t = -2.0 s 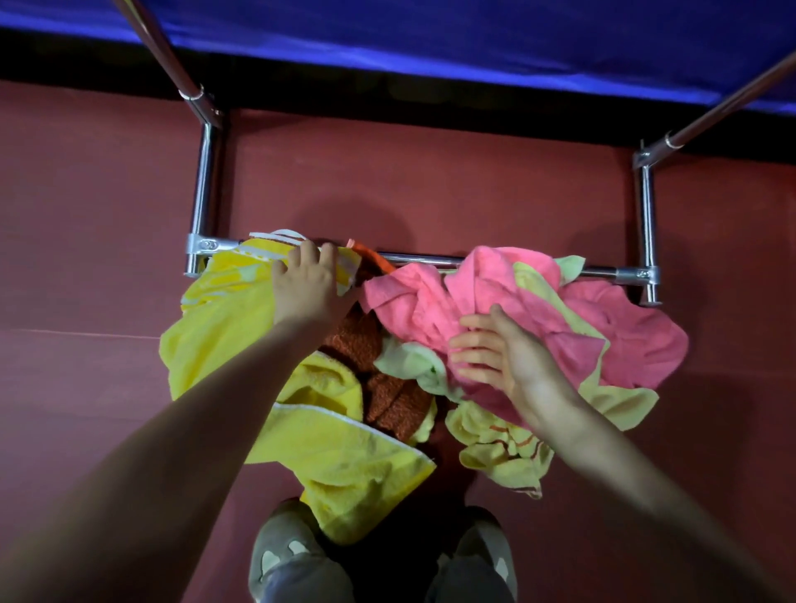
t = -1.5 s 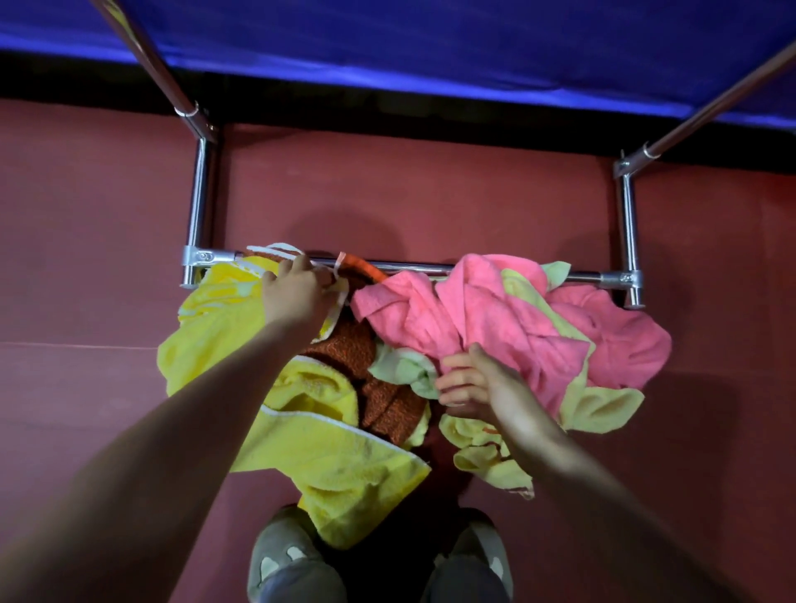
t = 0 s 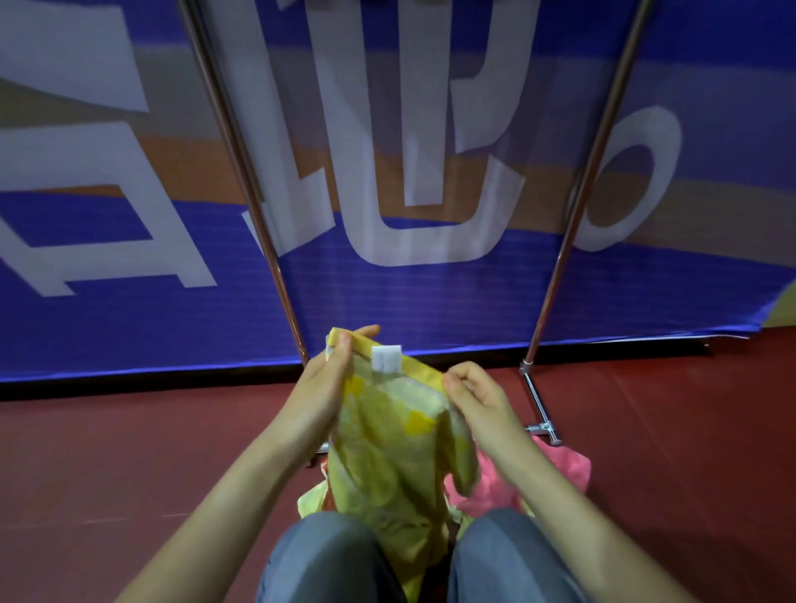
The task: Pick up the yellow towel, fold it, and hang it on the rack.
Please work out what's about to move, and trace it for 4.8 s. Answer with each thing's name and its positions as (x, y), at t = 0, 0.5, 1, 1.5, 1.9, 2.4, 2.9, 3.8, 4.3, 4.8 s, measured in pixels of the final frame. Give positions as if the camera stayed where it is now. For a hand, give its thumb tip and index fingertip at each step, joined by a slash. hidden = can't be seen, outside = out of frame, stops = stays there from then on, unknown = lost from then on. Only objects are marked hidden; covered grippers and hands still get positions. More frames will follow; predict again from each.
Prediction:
yellow towel: (393, 454) (433, 492) (407, 485) (414, 515) (432, 595) outside outside outside outside outside
left hand: (349, 322)/(389, 329) (342, 304)/(365, 336) (255, 273)/(286, 310) (339, 353)/(370, 386) (417, 414)/(437, 449) (436, 443)/(449, 428) (386, 436)/(411, 457) (380, 419)/(386, 466) (351, 399)/(359, 442) (339, 348)/(360, 369)
right hand: (439, 378)/(441, 389) (475, 378)/(486, 405) (542, 419)/(569, 440) (503, 383)/(505, 363) (467, 359)/(440, 412) (489, 355)/(415, 428) (454, 426)/(453, 465) (460, 465)/(481, 498) (527, 438)/(552, 444) (538, 318)/(567, 323)

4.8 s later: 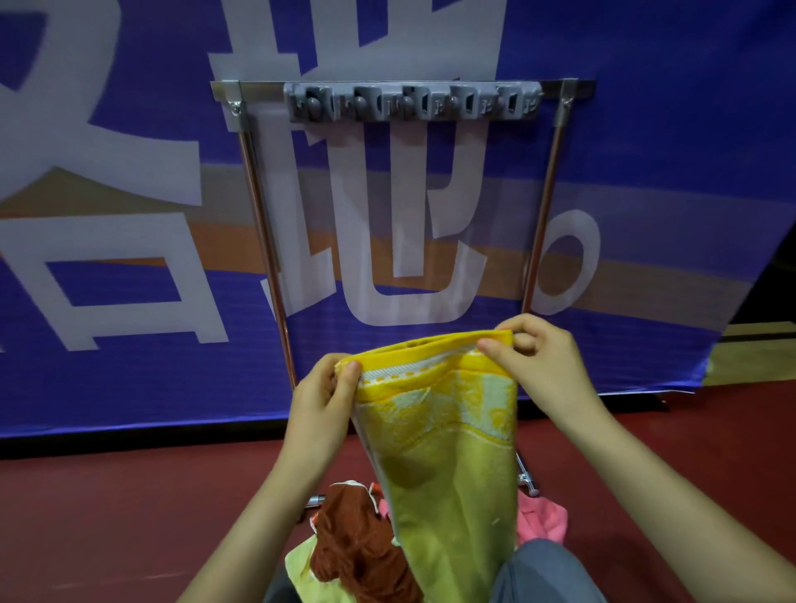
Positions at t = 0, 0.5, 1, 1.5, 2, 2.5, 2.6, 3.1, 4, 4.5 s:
yellow towel: (448, 472) (406, 481) (422, 496) (422, 498) (402, 416) (433, 427) (435, 432) (426, 470) (417, 499) (412, 513)
left hand: (356, 359)/(369, 370) (350, 349)/(365, 365) (354, 367)/(364, 387) (361, 376)/(366, 400) (351, 300)/(351, 310) (367, 312)/(363, 334) (373, 306)/(362, 328) (358, 303)/(362, 326) (408, 377)/(428, 376) (415, 392)/(425, 404)
right hand: (475, 340)/(488, 340) (456, 360)/(472, 364) (454, 383)/(468, 380) (458, 395)/(461, 395) (478, 305)/(470, 294) (490, 317)/(463, 326) (492, 314)/(465, 320) (488, 304)/(452, 300) (443, 346)/(413, 355) (458, 348)/(418, 364)

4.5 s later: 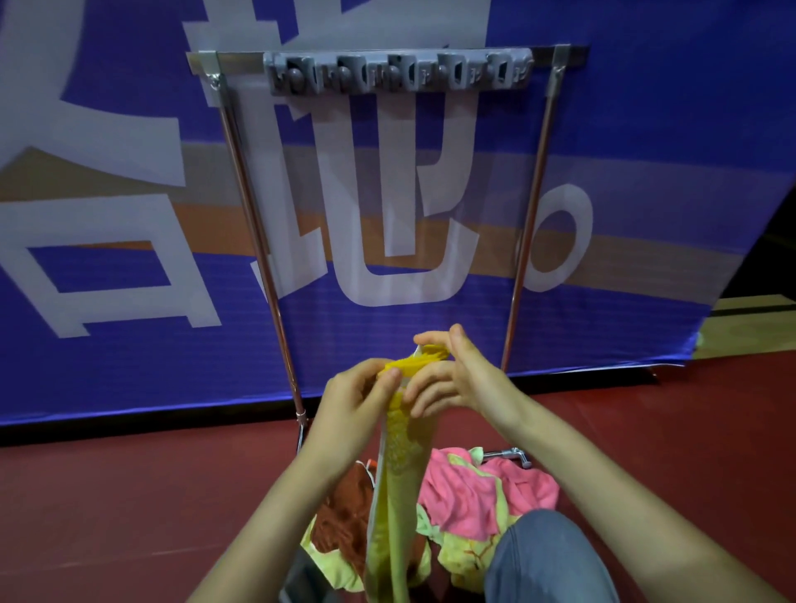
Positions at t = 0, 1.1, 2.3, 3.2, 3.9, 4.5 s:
yellow towel: (400, 485) (419, 425) (398, 439) (435, 438) (422, 433) (439, 410)
left hand: (403, 368)/(413, 380) (363, 266)/(377, 270) (417, 310)/(400, 322) (361, 348)/(355, 354) (439, 324)/(427, 379) (425, 293)/(454, 346)
right hand: (445, 323)/(406, 341) (419, 269)/(437, 249) (405, 360)/(398, 353) (430, 399)/(435, 411) (451, 369)/(421, 401) (430, 303)/(411, 327)

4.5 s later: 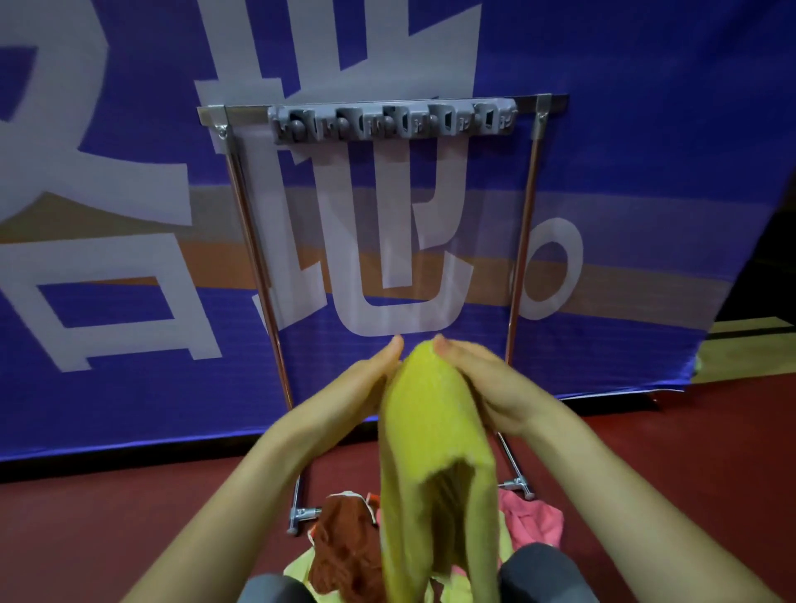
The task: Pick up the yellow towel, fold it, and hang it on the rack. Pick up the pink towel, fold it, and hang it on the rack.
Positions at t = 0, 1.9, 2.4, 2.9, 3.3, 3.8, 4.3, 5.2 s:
yellow towel: (433, 448) (288, 182) (291, 199) (294, 227) stops
pink towel: (481, 528) (481, 528) (481, 528) (481, 528) (481, 528) (481, 528) (418, 487) (390, 446)
left hand: (417, 336)/(447, 385) (280, 114)/(286, 133) unknown
right hand: (422, 345)/(404, 369) (286, 111)/(278, 129) unknown

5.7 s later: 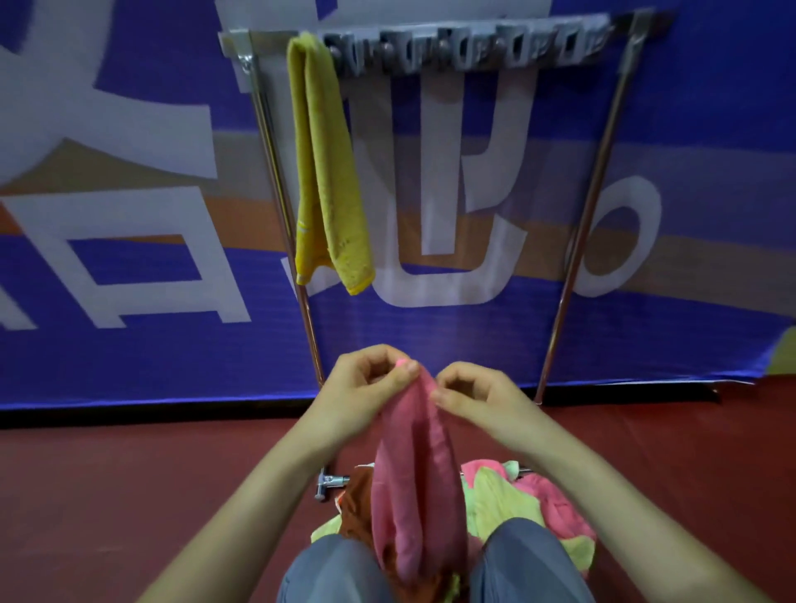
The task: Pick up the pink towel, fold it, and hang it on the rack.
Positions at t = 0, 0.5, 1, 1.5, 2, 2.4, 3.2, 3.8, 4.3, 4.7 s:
pink towel: (419, 479) (433, 505) (441, 501) (527, 472) (557, 462) (534, 459) (489, 449) (433, 516) (431, 543) (424, 541)
left hand: (416, 360)/(419, 376) (442, 427)/(421, 445) (417, 446)/(409, 472) (359, 426)/(371, 438) (556, 372)/(562, 355) (502, 422)/(486, 438) (350, 435)/(349, 452) (414, 414)/(424, 435) (418, 435)/(421, 463) (420, 485)/(432, 485)
right hand: (424, 395)/(432, 398) (453, 386)/(451, 402) (489, 356)/(490, 370) (589, 307)/(582, 317) (574, 317)/(572, 340) (571, 301)/(569, 313) (582, 276)/(565, 292) (427, 411)/(429, 418) (431, 416)/(405, 460) (423, 460)/(408, 453)

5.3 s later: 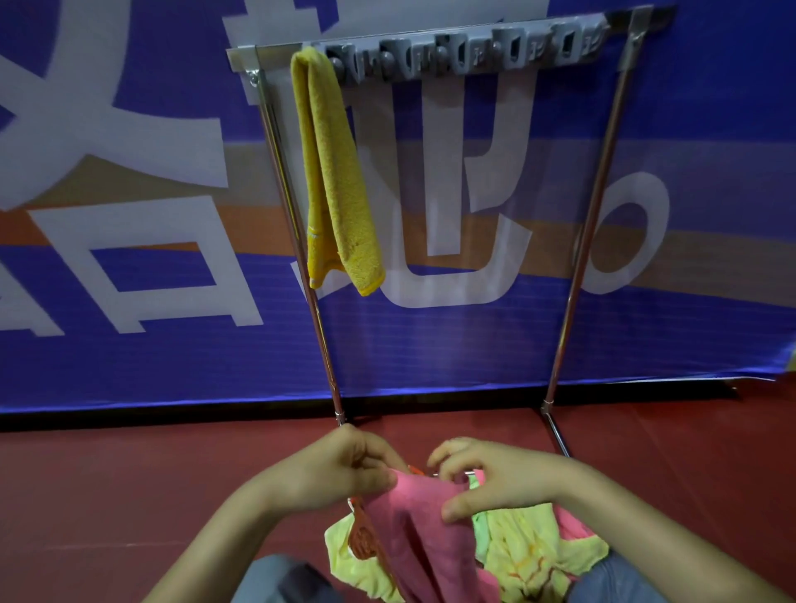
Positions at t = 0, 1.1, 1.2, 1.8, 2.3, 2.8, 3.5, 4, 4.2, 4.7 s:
pink towel: (425, 541) (455, 450) (451, 462) (450, 503) (442, 534) (440, 532) (443, 523) (466, 486) (467, 484) (457, 496)
left hand: (398, 477)/(414, 483) (389, 337)/(392, 341) (385, 350)/(386, 359) (428, 390)/(429, 410) (449, 418)/(445, 432) (430, 431)/(448, 434) (426, 420)/(439, 426) (431, 367)/(444, 371) (435, 359)/(448, 365) (424, 360)/(440, 367)
right hand: (434, 515)/(459, 509) (495, 318)/(501, 323) (490, 332)/(497, 340) (447, 382)/(454, 374) (438, 394)/(432, 401) (450, 396)/(445, 421) (468, 447)/(465, 428) (485, 395)/(483, 378) (488, 394)/(497, 382) (475, 372)/(484, 361)

